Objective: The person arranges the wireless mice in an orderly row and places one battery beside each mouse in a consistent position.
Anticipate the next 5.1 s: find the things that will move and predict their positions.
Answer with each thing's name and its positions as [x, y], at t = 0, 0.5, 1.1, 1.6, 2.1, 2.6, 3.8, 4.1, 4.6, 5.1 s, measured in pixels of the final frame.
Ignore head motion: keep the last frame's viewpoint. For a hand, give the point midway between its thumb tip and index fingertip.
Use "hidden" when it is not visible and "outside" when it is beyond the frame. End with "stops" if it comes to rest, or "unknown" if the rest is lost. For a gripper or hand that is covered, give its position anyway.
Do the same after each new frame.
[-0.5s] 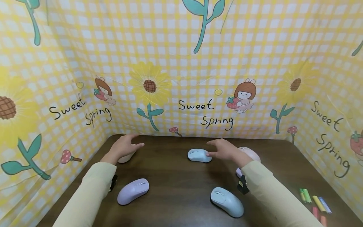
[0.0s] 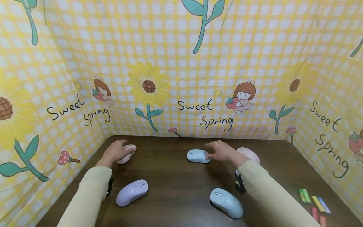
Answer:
pink wireless mouse: [127, 153] [127, 153] [128, 152] [128, 152] [128, 152] [131, 151] [154, 143] [159, 144] [160, 147] [160, 148]
left hand: [126, 144] [121, 149] [121, 154] [122, 156] [122, 156] [124, 155] [147, 146] [152, 146] [154, 148] [153, 150]

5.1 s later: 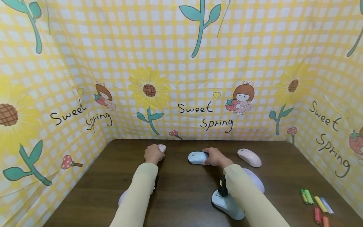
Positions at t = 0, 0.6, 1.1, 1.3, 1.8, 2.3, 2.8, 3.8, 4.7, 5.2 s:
light blue wireless mouse: [199, 158] [199, 158] [199, 158] [199, 158] [199, 152] [198, 150] [199, 147] [199, 151] stops
right hand: [196, 157] [196, 157] [196, 158] [197, 158] [196, 153] [193, 152] [193, 149] [193, 153] stops

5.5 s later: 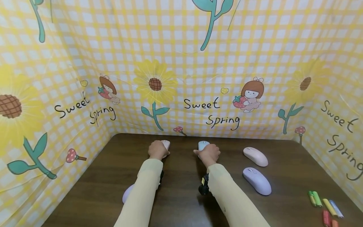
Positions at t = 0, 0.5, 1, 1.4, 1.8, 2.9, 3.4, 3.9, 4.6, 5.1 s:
right hand: [196, 149] [198, 147] [200, 145] [208, 141] [218, 139] [244, 144] [250, 152] [252, 159] [251, 160] [250, 156]

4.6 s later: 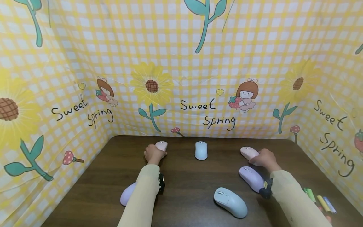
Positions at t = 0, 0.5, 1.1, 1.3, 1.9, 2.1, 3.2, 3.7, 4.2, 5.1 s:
pink wireless mouse: [251, 154] [250, 151] [242, 148] [240, 148] [238, 150] stops
left hand: [155, 150] [154, 150] [155, 150] [155, 150] [154, 150] [155, 150] [155, 150] [155, 150] [155, 150] [151, 140]
right hand: [247, 159] [246, 155] [236, 151] [234, 151] [233, 153] stops

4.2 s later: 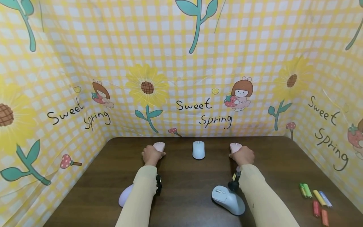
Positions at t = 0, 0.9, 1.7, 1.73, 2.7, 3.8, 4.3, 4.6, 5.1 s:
lavender wireless mouse: [126, 195] [126, 195] [126, 195] [126, 195] [126, 195] [135, 193] stops
left hand: [153, 150] [148, 141] [144, 142] [144, 143] [135, 166] [126, 190] [127, 193] stops

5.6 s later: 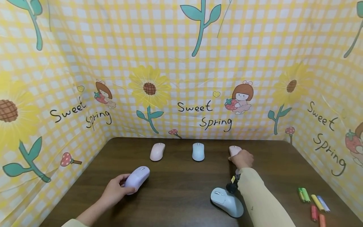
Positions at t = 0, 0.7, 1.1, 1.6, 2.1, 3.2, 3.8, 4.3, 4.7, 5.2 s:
lavender wireless mouse: [137, 180] [143, 177] [145, 177] [147, 177] stops
left hand: [129, 182] [136, 178] [138, 178] stops
right hand: [229, 157] [229, 157] [228, 157] [229, 157] [229, 157] [228, 157] [229, 155] [232, 149] [234, 145] [230, 144]

